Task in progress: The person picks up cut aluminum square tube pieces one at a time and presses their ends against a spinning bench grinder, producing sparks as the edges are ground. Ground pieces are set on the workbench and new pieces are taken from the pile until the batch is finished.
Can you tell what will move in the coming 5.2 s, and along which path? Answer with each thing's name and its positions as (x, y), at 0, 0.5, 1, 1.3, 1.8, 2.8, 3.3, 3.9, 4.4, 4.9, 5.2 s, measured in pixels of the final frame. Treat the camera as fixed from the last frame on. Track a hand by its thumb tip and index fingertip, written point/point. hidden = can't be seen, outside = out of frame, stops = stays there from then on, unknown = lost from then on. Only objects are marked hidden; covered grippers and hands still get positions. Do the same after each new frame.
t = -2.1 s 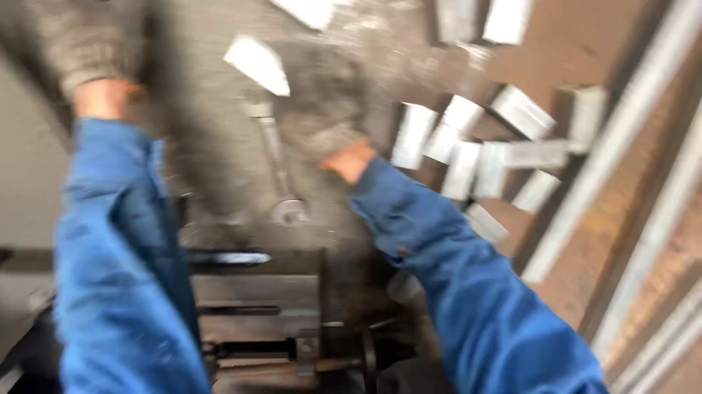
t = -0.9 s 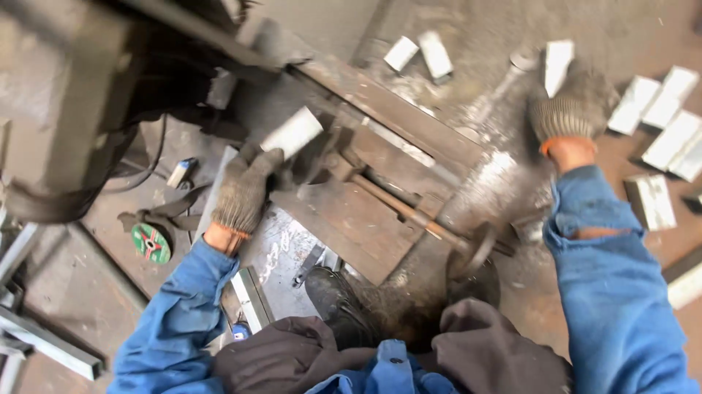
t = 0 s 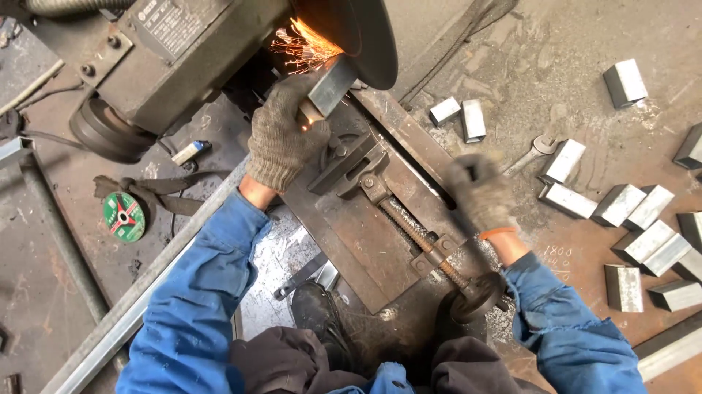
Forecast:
short square metal tube piece: (330, 90) (332, 95) (341, 102) (352, 90) (360, 97) (337, 133) (464, 151) hidden hidden hidden hidden
short square metal tube piece: (569, 200) (569, 200) (569, 200) (569, 200) (569, 200) (569, 200) (569, 200) (524, 162) (393, 167) (401, 165) (407, 169)
left hand: (322, 117)/(313, 73) (325, 114)/(321, 76) (338, 147)/(340, 96) (319, 129)/(351, 107) (339, 143)/(366, 110) (306, 109)/(326, 118) (352, 144)/(361, 153) (361, 174)/(400, 165) (389, 168)/(375, 141) (362, 153)/(374, 155) (369, 158)/(380, 161)
right hand: (452, 166)/(459, 165) (375, 180)/(366, 181) (361, 118)/(331, 130) (360, 110)/(325, 114) (372, 113)/(333, 115) (352, 167)/(347, 138) (491, 166)/(484, 163) (514, 182)/(526, 167) (412, 183)/(391, 187) (433, 164)/(409, 174) (430, 178)/(413, 181)

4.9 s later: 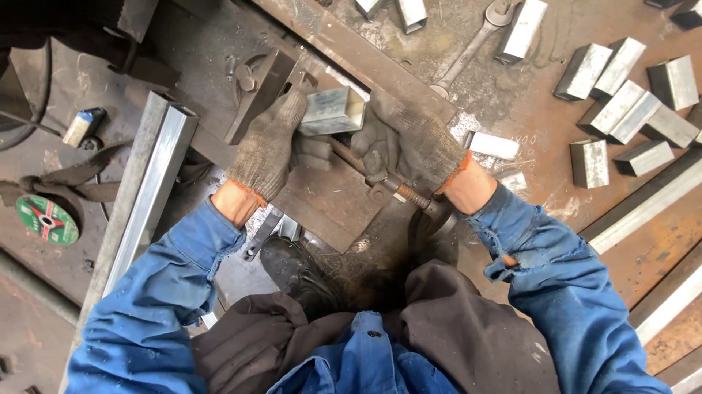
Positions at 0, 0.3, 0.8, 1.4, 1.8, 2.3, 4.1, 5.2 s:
short square metal tube piece: (522, 28) (522, 28) (522, 28) outside (301, 70) outside (290, 108) outside
short square metal tube piece: (330, 112) (338, 115) (416, 107) (579, 100) stops
left hand: (295, 98)/(315, 94) (305, 103)/(323, 101) (325, 112)/(330, 97) (339, 118)/(351, 114) (295, 130)/(297, 89) (194, 2)/outside (325, 149)/(318, 99) (242, 46)/(195, 21)
right hand: (383, 91)/(358, 112) (384, 110)/(367, 118) (452, 113)/(449, 101) (480, 26)/(496, 21) (349, 120)/(339, 81) (363, 127)/(359, 107) (344, 123)/(316, 127) (357, 145)/(338, 127)

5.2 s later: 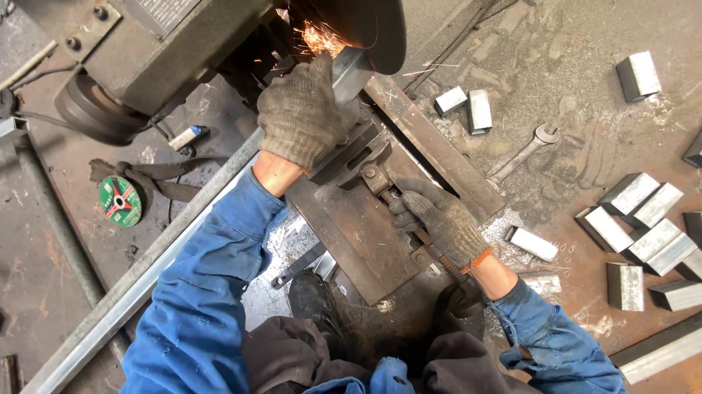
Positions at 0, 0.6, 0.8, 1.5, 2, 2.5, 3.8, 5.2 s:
short square metal tube piece: (349, 72) (328, 60) (343, 75) (343, 60) (400, 170) (518, 210) (600, 215) (600, 215)
left hand: (346, 107)/(318, 81) (328, 64)/(326, 75) (328, 58)/(336, 66) (331, 86)/(327, 43) (374, 178)/(404, 157) (422, 188)/(426, 175) (376, 186)/(373, 180) (335, 94)/(320, 83)
right hand: (414, 202)/(398, 184) (416, 196)/(404, 184) (418, 196)/(404, 184) (421, 196)/(407, 184) (450, 192)/(428, 167) (556, 189)/(527, 205) (606, 159)/(618, 157) (455, 181)/(446, 149)

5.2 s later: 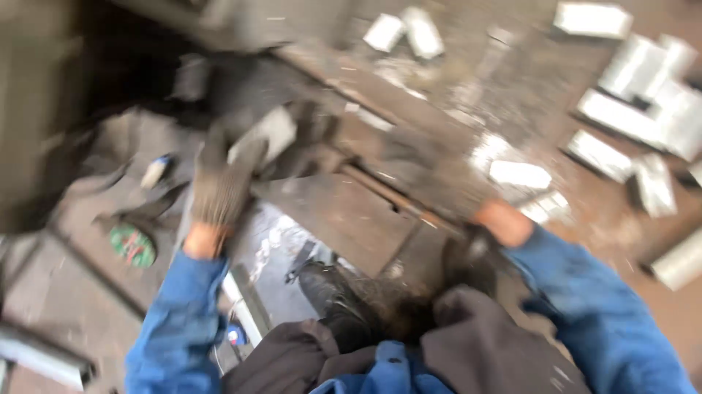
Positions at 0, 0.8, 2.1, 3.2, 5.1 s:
short square metal tube piece: (267, 137) (209, 73) (189, 96) (359, 162) (608, 233)
left hand: (263, 141)/(249, 130) (240, 62)/(232, 69) (251, 85)/(215, 64) (370, 196)/(361, 150) (381, 162)/(381, 158)
right hand: (415, 191)/(400, 155) (412, 189)/(410, 167) (418, 189)/(413, 170) (380, 183)/(372, 145) (418, 83)/(439, 60)

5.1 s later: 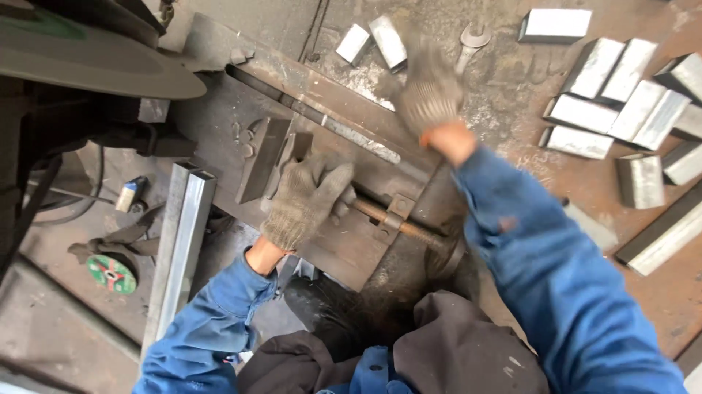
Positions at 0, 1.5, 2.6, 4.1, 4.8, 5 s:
short square metal tube piece: (388, 42) (178, 87) (164, 77) (181, 102) (382, 216) (400, 186)
left hand: (353, 172)/(355, 165) (171, 95)/(140, 83) (117, 94)/(142, 70) (191, 121)/(112, 96) (291, 211)/(274, 180) (305, 212)/(297, 186)
right hand: (388, 80)/(407, 54) (364, 179)/(362, 142) (364, 187)/(358, 152) (379, 189)/(374, 157) (379, 214)/(366, 188) (407, 186)/(399, 173)

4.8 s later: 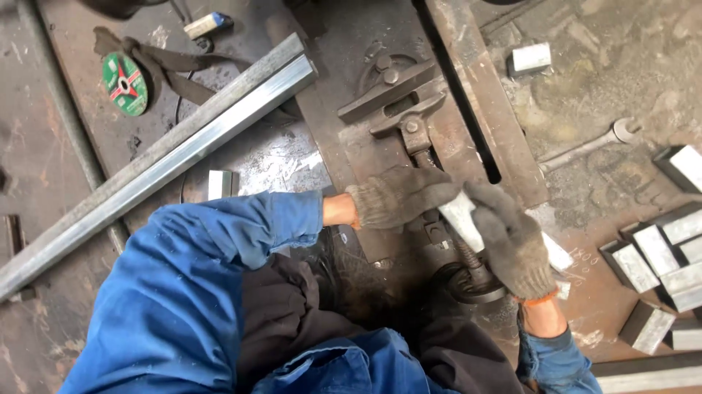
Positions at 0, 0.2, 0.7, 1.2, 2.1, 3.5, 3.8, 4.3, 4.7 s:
short square metal tube piece: (464, 219) (492, 201) (568, 221) (622, 315) outside hidden hidden hidden hidden
left hand: (397, 171)/(399, 133) (396, 177)/(408, 151) (404, 216)/(402, 221) (303, 215)/(306, 202) unknown
right hand: (478, 216)/(473, 188) (513, 205)/(511, 190) (575, 237)/(580, 217) (624, 318)/(647, 318) outside (701, 374)/outside (669, 293)/(699, 295) outside (655, 275)/outside

